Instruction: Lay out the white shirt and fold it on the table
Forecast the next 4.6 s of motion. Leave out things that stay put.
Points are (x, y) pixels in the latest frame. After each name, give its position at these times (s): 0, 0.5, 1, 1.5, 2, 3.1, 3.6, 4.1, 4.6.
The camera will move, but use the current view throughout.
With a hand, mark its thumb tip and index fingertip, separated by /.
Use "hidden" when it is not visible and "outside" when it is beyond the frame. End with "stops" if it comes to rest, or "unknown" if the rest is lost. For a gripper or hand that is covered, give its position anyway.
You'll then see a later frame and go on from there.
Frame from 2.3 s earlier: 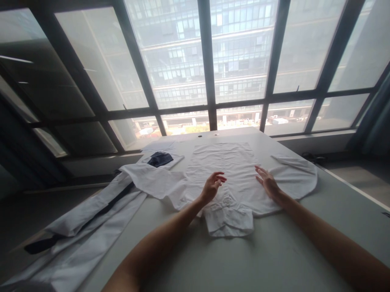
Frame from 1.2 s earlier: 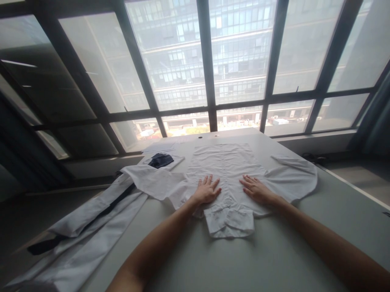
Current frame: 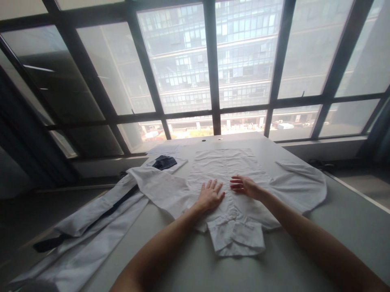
left hand: (225, 193)/(223, 183) (224, 193)/(224, 184) (223, 189)/(223, 182) (217, 167)/(222, 165) (216, 168)/(221, 165) (189, 168)/(192, 165) (207, 168)/(213, 170) (194, 166)/(193, 161) (214, 170)/(220, 170)
right hand: (237, 176)/(233, 177) (268, 164)/(260, 163) (230, 162)/(227, 164) (235, 167)/(230, 167) (272, 167)/(262, 161) (278, 169)/(266, 161) (253, 166)/(239, 167) (278, 168)/(266, 160) (242, 166)/(232, 168)

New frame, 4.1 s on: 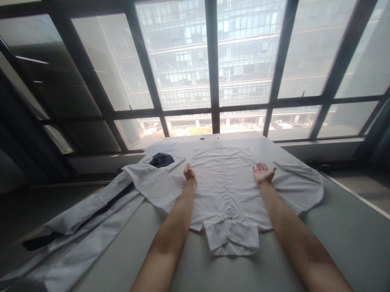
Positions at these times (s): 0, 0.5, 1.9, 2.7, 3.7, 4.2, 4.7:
left hand: (191, 165)/(190, 160) (212, 169)/(218, 169) (195, 165)/(200, 163) (193, 169)/(195, 165) stops
right hand: (276, 168)/(264, 160) (240, 166)/(230, 168) (256, 161)/(248, 160) stops

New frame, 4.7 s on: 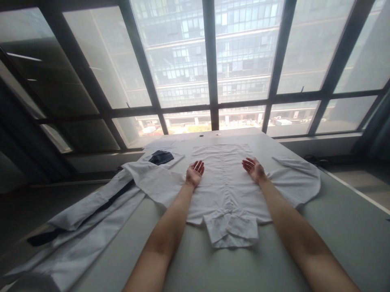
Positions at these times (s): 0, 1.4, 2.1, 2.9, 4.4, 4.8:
white button-up shirt: (227, 181) (227, 181) (227, 181) (227, 181) (225, 185) (227, 193)
left hand: (195, 164)/(196, 161) (195, 164)/(197, 161) (214, 173)/(217, 172) (212, 175)/(212, 171) (202, 179)/(203, 173) (205, 180)/(205, 174)
right hand: (254, 159)/(248, 157) (254, 159)/(248, 158) (254, 160)/(251, 158) (242, 166)/(241, 162) (235, 172)/(235, 168) (235, 167)/(233, 165)

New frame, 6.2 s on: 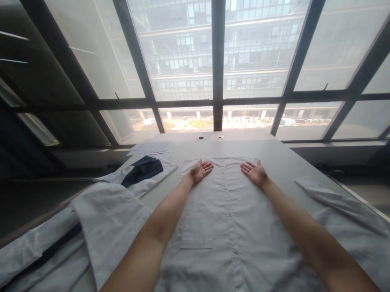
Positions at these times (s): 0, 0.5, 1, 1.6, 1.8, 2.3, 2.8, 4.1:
white button-up shirt: (230, 223) (230, 223) (229, 220) (230, 221) (231, 221) (233, 227) (239, 250) (239, 250)
left hand: (201, 160)/(208, 160) (213, 159)/(221, 159) (180, 156)/(185, 155) (195, 165)/(203, 165) (166, 164)/(174, 160) (189, 181)/(195, 179) (186, 204)/(188, 197) (222, 224)/(219, 205)
right hand: (259, 161)/(247, 160) (238, 156)/(230, 156) (272, 156)/(261, 153) (247, 165)/(238, 163) (281, 164)/(269, 160) (241, 181)/(224, 184) (261, 192)/(254, 192) (245, 217)/(239, 202)

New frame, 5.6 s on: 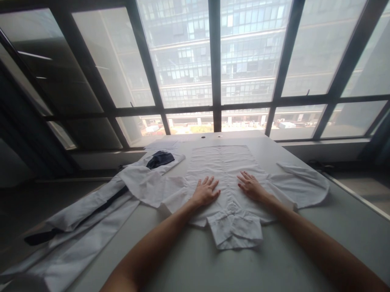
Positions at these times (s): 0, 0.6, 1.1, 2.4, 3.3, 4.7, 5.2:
right hand: (240, 184)/(237, 176) (244, 183)/(242, 176) (244, 183)/(243, 176) (247, 184)/(245, 174) (225, 176)/(225, 169) (236, 161)/(239, 158) (236, 167)/(239, 161)

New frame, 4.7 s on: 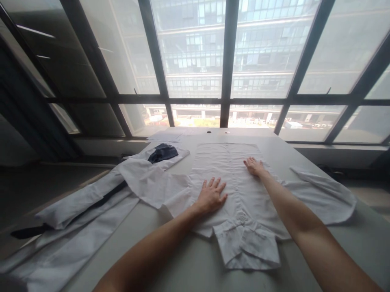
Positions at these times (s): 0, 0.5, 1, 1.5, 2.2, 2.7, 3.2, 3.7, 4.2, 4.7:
right hand: (245, 161)/(248, 159) (245, 168)/(249, 162) (256, 180)/(259, 174) (250, 175)/(237, 171) (287, 176)/(273, 170) (287, 173)/(270, 168) (283, 173)/(270, 167) (282, 173)/(267, 169) stops

